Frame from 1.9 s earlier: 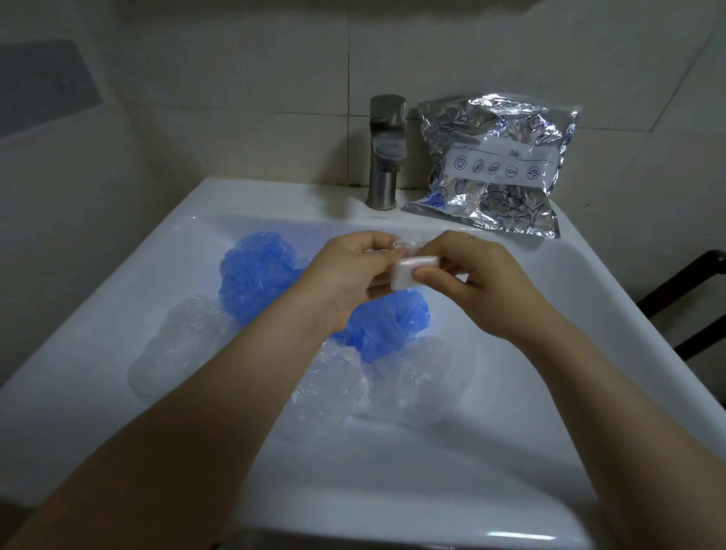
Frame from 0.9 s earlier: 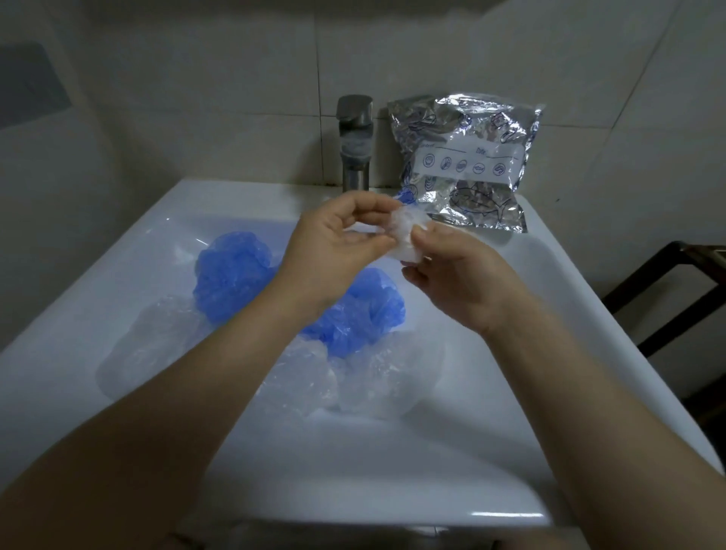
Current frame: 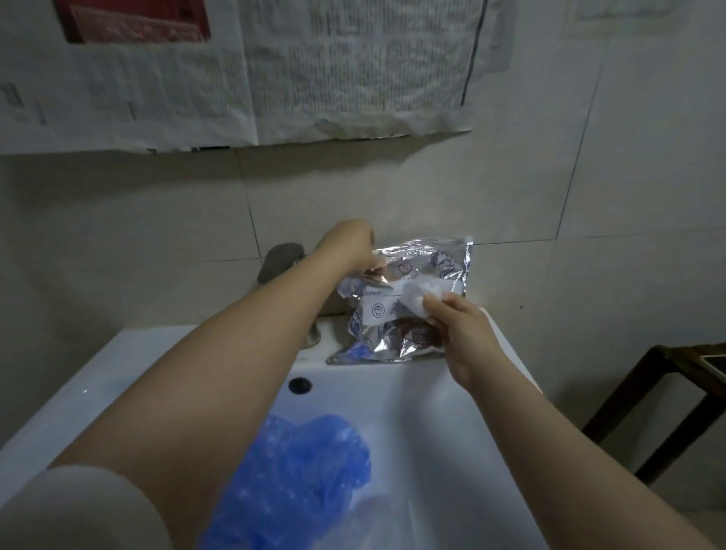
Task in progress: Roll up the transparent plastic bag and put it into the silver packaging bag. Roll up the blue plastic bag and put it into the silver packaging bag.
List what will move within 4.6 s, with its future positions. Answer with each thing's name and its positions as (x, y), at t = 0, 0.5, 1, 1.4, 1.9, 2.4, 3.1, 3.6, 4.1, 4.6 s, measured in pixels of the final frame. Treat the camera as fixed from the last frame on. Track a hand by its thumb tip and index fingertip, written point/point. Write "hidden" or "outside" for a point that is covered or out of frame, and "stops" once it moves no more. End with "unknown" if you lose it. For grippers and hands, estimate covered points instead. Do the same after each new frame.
rolled transparent plastic bag: (421, 296) (413, 208) (389, 295) hidden hidden hidden hidden hidden hidden hidden
silver packaging bag: (403, 302) (410, 309) (390, 328) (392, 296) (411, 277) (399, 302) (390, 312) stops
blue plastic bag: (331, 451) (331, 451) (331, 451) (331, 451) (331, 451) (325, 476) (343, 445) (316, 436) (308, 463) (332, 516)
left hand: (382, 263)/(370, 248) (357, 264)/(359, 257) (340, 320)/(348, 312) (369, 275)/(363, 271) (363, 238)/(362, 235) (356, 287)/(361, 281) (301, 424)/(301, 443) (282, 433)/(304, 443) (251, 424)/(251, 412) (318, 506)/(310, 487)
right hand: (420, 299)/(417, 300) (413, 206)/(417, 205) (395, 291)/(410, 293) (389, 273)/(398, 285) (397, 307)/(386, 308) (329, 470)/(335, 430) (359, 390)/(348, 392) (352, 445)/(354, 367) (331, 482)/(330, 461) (316, 483)/(351, 489)

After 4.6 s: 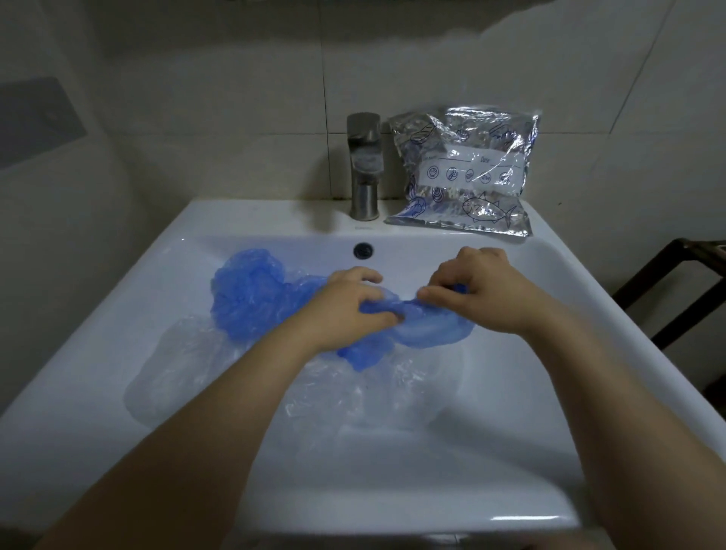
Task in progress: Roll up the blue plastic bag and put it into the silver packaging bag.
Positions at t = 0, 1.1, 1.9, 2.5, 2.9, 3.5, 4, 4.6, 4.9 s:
blue plastic bag: (415, 320) (398, 257) (409, 261) (441, 206) (389, 233) (414, 255) (430, 235) (427, 251) (412, 237)
left hand: (401, 317)/(387, 312) (323, 256)/(330, 263) (327, 238)/(343, 243) (375, 227)/(404, 243) (353, 232)/(365, 229) (381, 277)/(366, 261) (367, 268)/(365, 239) (386, 263)/(382, 267) (345, 249)/(347, 224)
right hand: (409, 289)/(429, 303) (451, 252)/(450, 238) (488, 217)/(461, 219) (391, 285)/(379, 276) (390, 266)/(379, 260) (409, 267)/(409, 259) (444, 236)/(436, 212) (433, 244)/(430, 241) (440, 238)/(435, 242)

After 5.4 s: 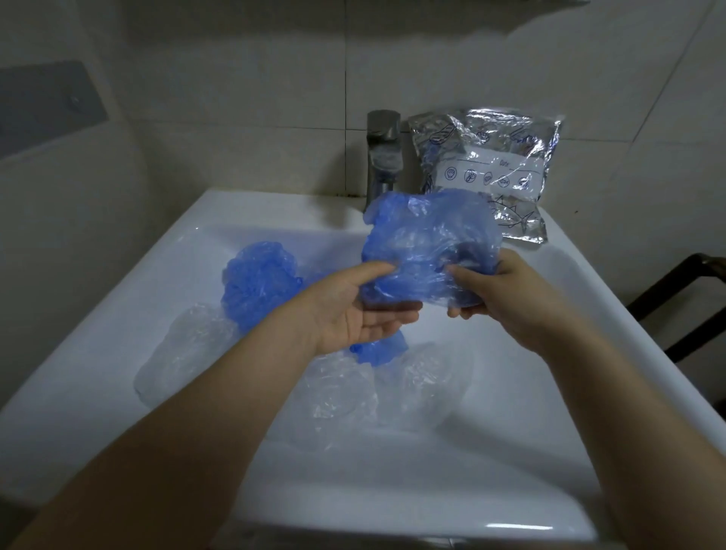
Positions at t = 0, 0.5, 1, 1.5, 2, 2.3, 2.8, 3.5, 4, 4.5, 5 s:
blue plastic bag: (431, 247) (434, 221) (448, 192) (427, 306) (431, 304) (430, 297) (426, 309) (427, 295) (439, 301) (437, 300) (438, 286)
left hand: (399, 268)/(407, 281) (382, 263)/(397, 258) (411, 281)/(413, 253) (397, 273)/(395, 260) (384, 272)/(397, 246) (381, 258)/(389, 254) (397, 258)/(389, 269) (387, 267)/(396, 248) (382, 257)/(400, 252) (401, 273)/(407, 257) (384, 273)/(402, 251)
right hand: (444, 267)/(436, 271) (467, 244)/(447, 255) (502, 254)/(492, 243) (450, 272)/(461, 264) (459, 261)/(454, 250) (458, 257)/(460, 253) (463, 266)/(449, 267) (451, 261)/(451, 261) (470, 251)/(469, 250) (446, 285)/(462, 267) (464, 254)/(465, 247)

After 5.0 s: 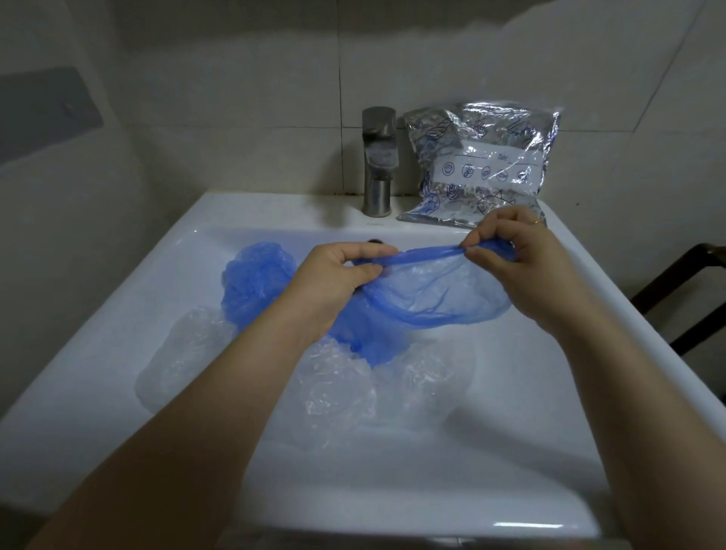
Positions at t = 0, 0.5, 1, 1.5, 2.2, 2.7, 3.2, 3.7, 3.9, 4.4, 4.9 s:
blue plastic bag: (437, 284) (440, 282) (439, 297) (433, 280) (440, 276) (447, 280) (435, 272) (441, 277) (445, 273) (434, 286) (435, 261)
left hand: (382, 271)/(399, 249) (392, 237)/(386, 275) (389, 265)/(394, 284) (398, 283)/(406, 253) (390, 253)/(411, 218) (403, 294)/(423, 253) (391, 262)/(404, 247) (395, 260)/(415, 237) (390, 261)/(412, 263) (410, 278)/(385, 273) (400, 270)/(407, 248)
right hand: (462, 250)/(463, 243) (477, 237)/(477, 232) (469, 257)/(466, 268) (451, 272)/(457, 258) (468, 274)/(474, 247) (481, 249)/(479, 254) (465, 262)/(465, 257) (480, 272)/(479, 258) (475, 261)/(487, 252) (446, 294)/(450, 271) (458, 254)/(459, 245)

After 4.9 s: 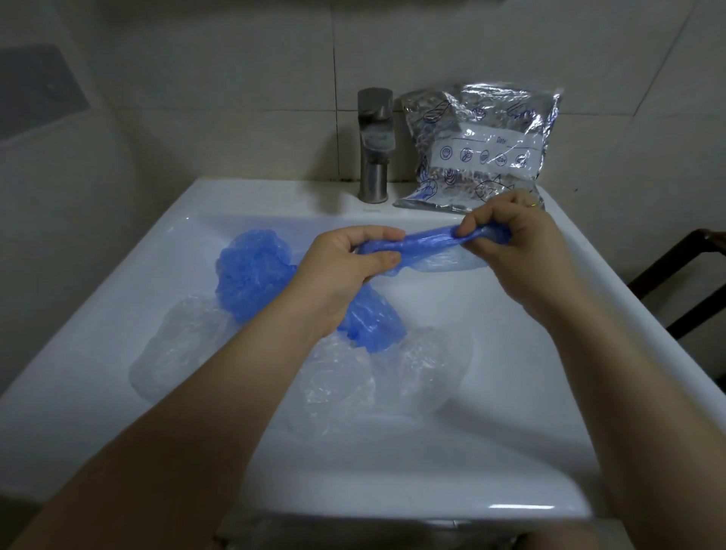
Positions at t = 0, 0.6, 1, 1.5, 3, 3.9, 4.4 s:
blue plastic bag: (433, 246) (437, 257) (426, 261) (420, 245) (378, 243) (383, 240) (377, 242)
left hand: (397, 256)/(404, 233) (375, 247)/(401, 248) (412, 258)/(368, 262) (399, 266)/(401, 246) (387, 236)/(394, 244) (395, 253)/(400, 263) (390, 250)/(402, 259)
right hand: (456, 240)/(457, 230) (475, 244)/(473, 245) (438, 259)/(451, 259) (448, 251)/(447, 241) (392, 290)/(399, 260) (389, 287)/(396, 279) (383, 292)/(387, 273)

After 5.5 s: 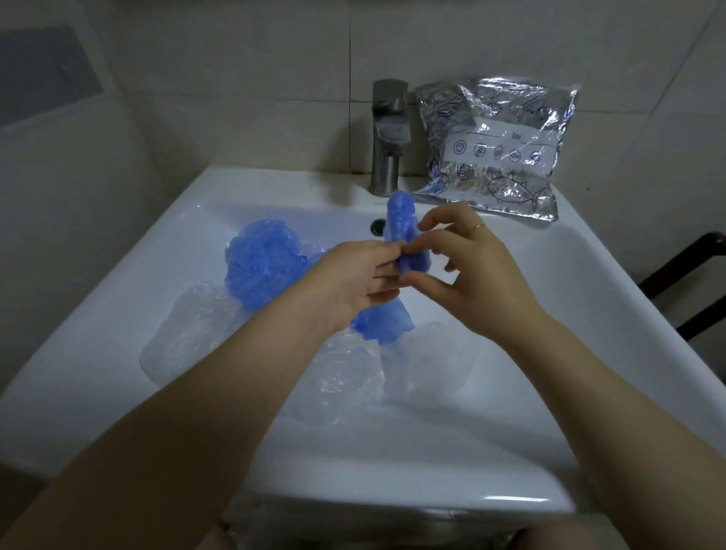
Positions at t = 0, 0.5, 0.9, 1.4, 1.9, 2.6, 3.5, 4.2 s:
blue plastic bag: (406, 232) (394, 231) (410, 249) (426, 243) (425, 281) (410, 255) (531, 118) (496, 175)
left hand: (402, 242)/(420, 248) (408, 230)/(419, 244) (412, 252)/(415, 246) (433, 266)/(441, 253) (426, 292)/(422, 281) (397, 253)/(419, 254) (485, 110)/(490, 79) (468, 130)/(442, 127)
right hand: (401, 271)/(404, 250) (413, 257)/(405, 257) (414, 268)/(425, 253) (424, 244)/(438, 226) (429, 261)/(432, 256) (405, 265)/(405, 251) (528, 129)/(535, 108) (496, 175)/(501, 174)

